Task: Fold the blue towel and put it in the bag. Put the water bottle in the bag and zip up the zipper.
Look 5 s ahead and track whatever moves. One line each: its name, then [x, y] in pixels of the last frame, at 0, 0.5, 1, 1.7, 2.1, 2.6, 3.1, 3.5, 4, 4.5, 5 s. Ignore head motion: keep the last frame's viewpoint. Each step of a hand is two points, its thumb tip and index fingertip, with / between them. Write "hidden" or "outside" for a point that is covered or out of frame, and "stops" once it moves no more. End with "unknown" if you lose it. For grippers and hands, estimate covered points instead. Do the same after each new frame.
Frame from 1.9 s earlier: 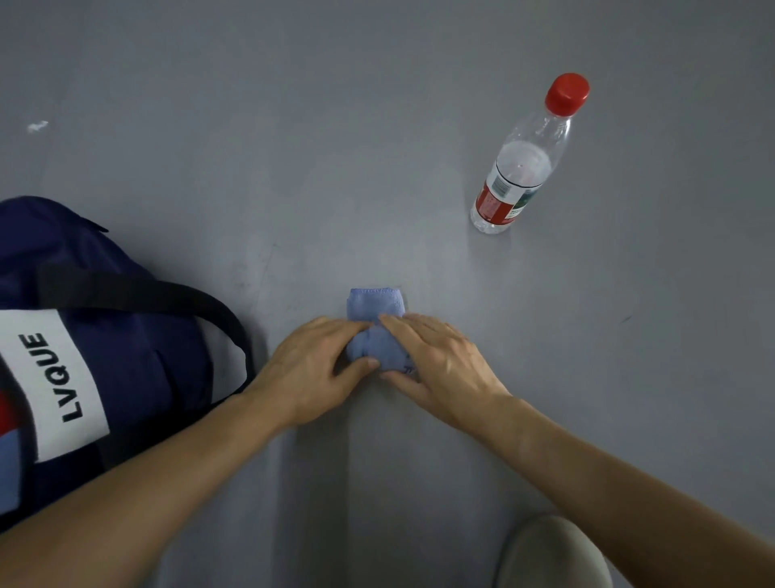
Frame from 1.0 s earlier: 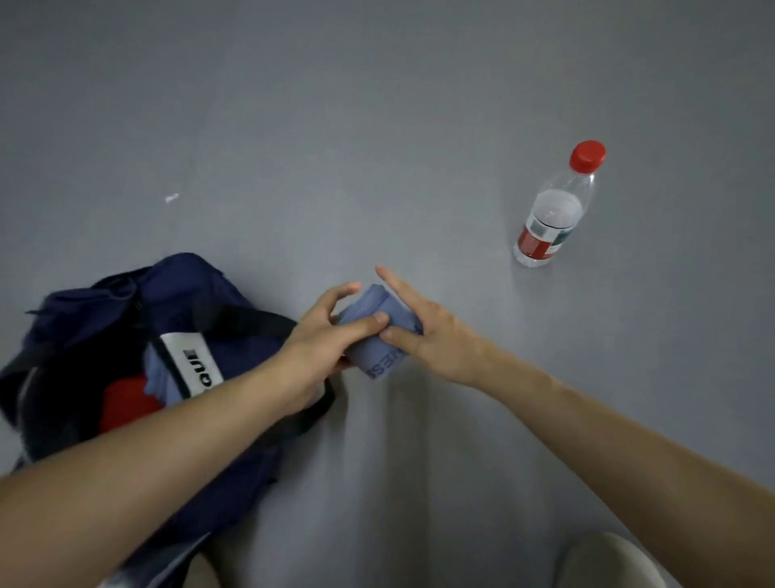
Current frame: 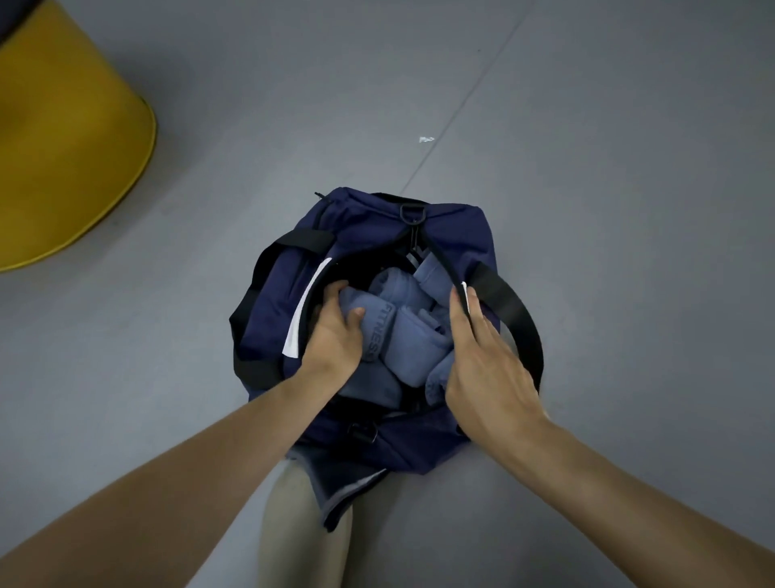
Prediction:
folded blue towel: [367, 323] [370, 324] [460, 329] [657, 339] stops
clear water bottle with red cap: outside outside outside outside outside outside outside outside outside [702, 516] [628, 510]
navy duffel bag: [381, 333] [381, 333] [381, 333] [468, 330] [601, 340] [576, 341] [576, 341] [576, 341] [576, 341] [584, 329] [556, 325]
left hand: [358, 304]/[346, 280] [375, 328]/[360, 287] [384, 343]/[402, 292] [408, 276]/[441, 215] [604, 286]/[637, 231] [625, 403]/[678, 318] [728, 418]/outside unknown
right hand: [457, 370]/[458, 283] [453, 374]/[460, 284] [437, 393]/[453, 311] [641, 366]/[644, 262] [755, 382]/[769, 292] outside outside unknown

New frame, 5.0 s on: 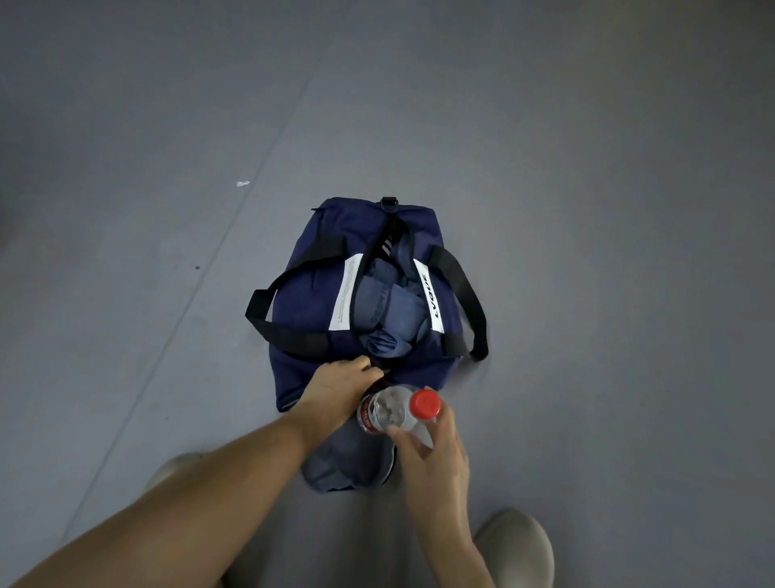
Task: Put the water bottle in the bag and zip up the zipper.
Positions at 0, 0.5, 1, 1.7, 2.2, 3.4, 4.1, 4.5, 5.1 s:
clear water bottle with red cap: [396, 410] [369, 374] [371, 377] hidden hidden hidden hidden hidden hidden
navy duffel bag: [369, 306] [372, 284] [369, 281] [368, 284] [363, 290] [365, 323] stops
left hand: [367, 385]/[378, 371] [361, 327]/[369, 279] [347, 359]/[350, 325] [344, 362]/[340, 332] [305, 377]/[309, 328] [373, 205]/[389, 173] [366, 217]/[388, 190] [358, 209]/[381, 180] [358, 214]/[379, 186]
right hand: [391, 427]/[421, 392] [361, 393]/[381, 359] [359, 368]/[367, 368] [339, 367]/[348, 376] [341, 408]/[365, 370] [416, 209]/[421, 183] [397, 218]/[400, 221] [389, 222]/[397, 210] [400, 210]/[392, 204]

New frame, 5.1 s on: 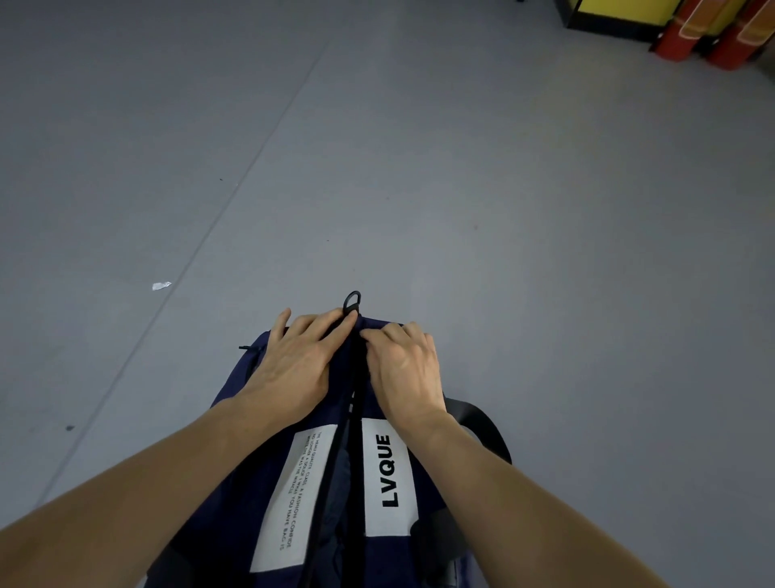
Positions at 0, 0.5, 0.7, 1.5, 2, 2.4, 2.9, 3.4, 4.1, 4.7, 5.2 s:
navy duffel bag: [333, 473] [324, 475] [321, 494] [318, 547] outside outside [338, 587] outside outside [331, 548] outside
left hand: [316, 354]/[348, 311] [303, 353]/[337, 305] [308, 360]/[347, 318] [281, 427]/[322, 396] outside outside/[354, 547] [353, 514]/[370, 497] outside outside outside outside
right hand: [378, 347]/[366, 338] [365, 392]/[355, 384] [371, 405]/[358, 397] [368, 492]/[361, 486] outside/[365, 581] outside/[378, 567] outside outside outside outside outside

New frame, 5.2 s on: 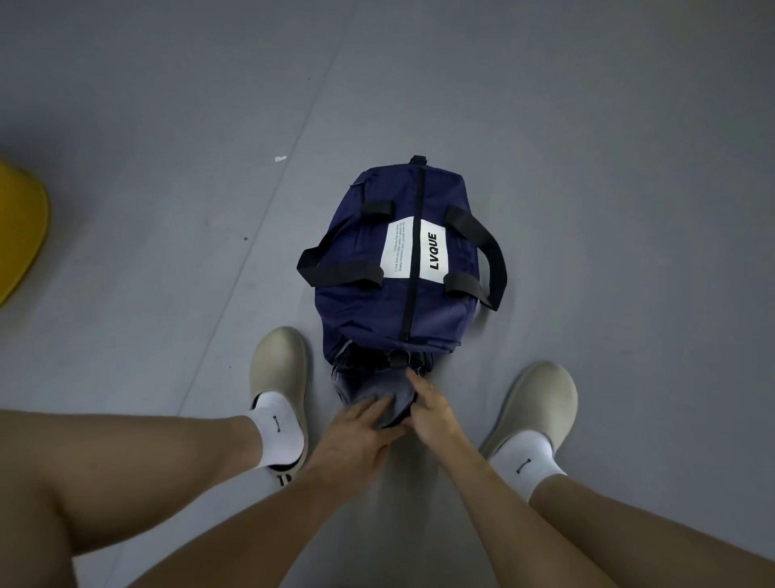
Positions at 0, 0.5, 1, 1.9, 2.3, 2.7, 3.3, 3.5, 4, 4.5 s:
navy duffel bag: [400, 267] [403, 264] [406, 263] [411, 261] [411, 261] [415, 256] [430, 257] [432, 256] stops
left hand: [383, 455]/[406, 431] [380, 397]/[392, 372] [394, 397]/[406, 375] [376, 368]/[425, 362] [373, 358]/[421, 349] [386, 337]/[430, 326] [439, 323]/[455, 321] [460, 334]/[471, 322] [465, 329]/[465, 323] [454, 318]/[452, 319]
right hand: [416, 406]/[411, 373] [413, 380]/[422, 355] [426, 377]/[430, 357] [422, 371]/[418, 360] [427, 373]/[424, 376] [441, 346]/[439, 352] [461, 346]/[460, 356] [463, 340]/[457, 341] [466, 348]/[462, 329] [458, 334]/[456, 327]

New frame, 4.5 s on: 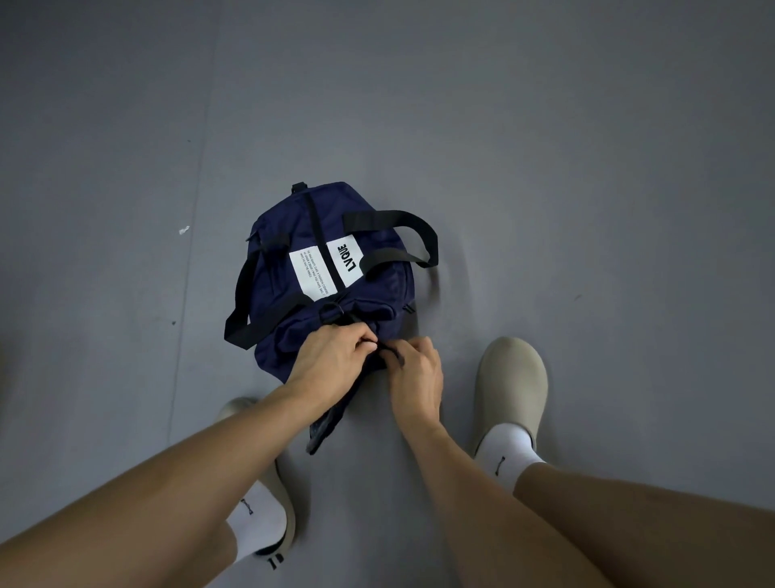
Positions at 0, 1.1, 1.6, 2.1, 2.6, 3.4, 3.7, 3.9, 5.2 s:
navy duffel bag: [332, 279] [320, 296] [292, 305] [290, 304] [289, 303] [310, 297] [306, 298] [291, 303] [329, 305]
left hand: [371, 339]/[373, 340] [304, 388]/[305, 395] [306, 391]/[308, 394] [267, 404]/[276, 404] [269, 420]/[272, 423] [284, 426]/[291, 431] [283, 424]/[291, 421] [279, 393]/[280, 378] [356, 380]/[355, 376]
right hand: [388, 351]/[385, 344] [374, 361]/[375, 353] [335, 393]/[324, 372] [340, 382]/[340, 379] [309, 392]/[308, 390] [315, 402]/[307, 393] [310, 392]/[302, 379] [299, 387]/[293, 356] [340, 207]/[325, 214]

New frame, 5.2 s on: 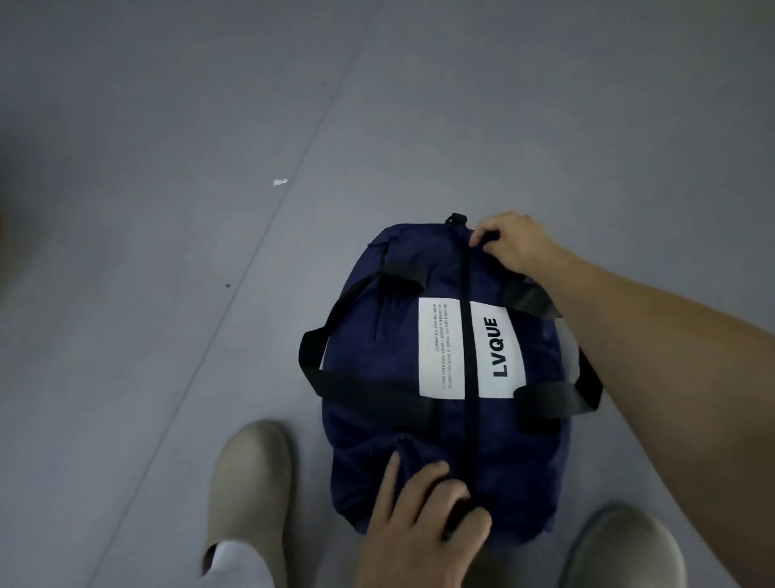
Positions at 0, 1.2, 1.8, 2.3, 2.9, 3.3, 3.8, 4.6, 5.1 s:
navy duffel bag: [448, 378] [441, 455] [443, 450] [445, 451] [447, 444] [449, 445] [449, 428] [435, 389] [436, 390]
left hand: [475, 533]/[481, 532] [307, 502]/[326, 480] [281, 476]/[316, 476] [307, 493]/[327, 457] [281, 484]/[311, 448] [361, 568]/[330, 490] outside/[412, 501] [375, 565]/[388, 514] [363, 498]/[363, 502]
right hand: [492, 247]/[471, 247] [313, 566]/[312, 537] [318, 505]/[320, 499] [334, 517]/[335, 512] [458, 552]/[455, 566] [492, 497]/[487, 470] [521, 367]/[520, 371] [491, 522]/[507, 477] outside/[416, 543]

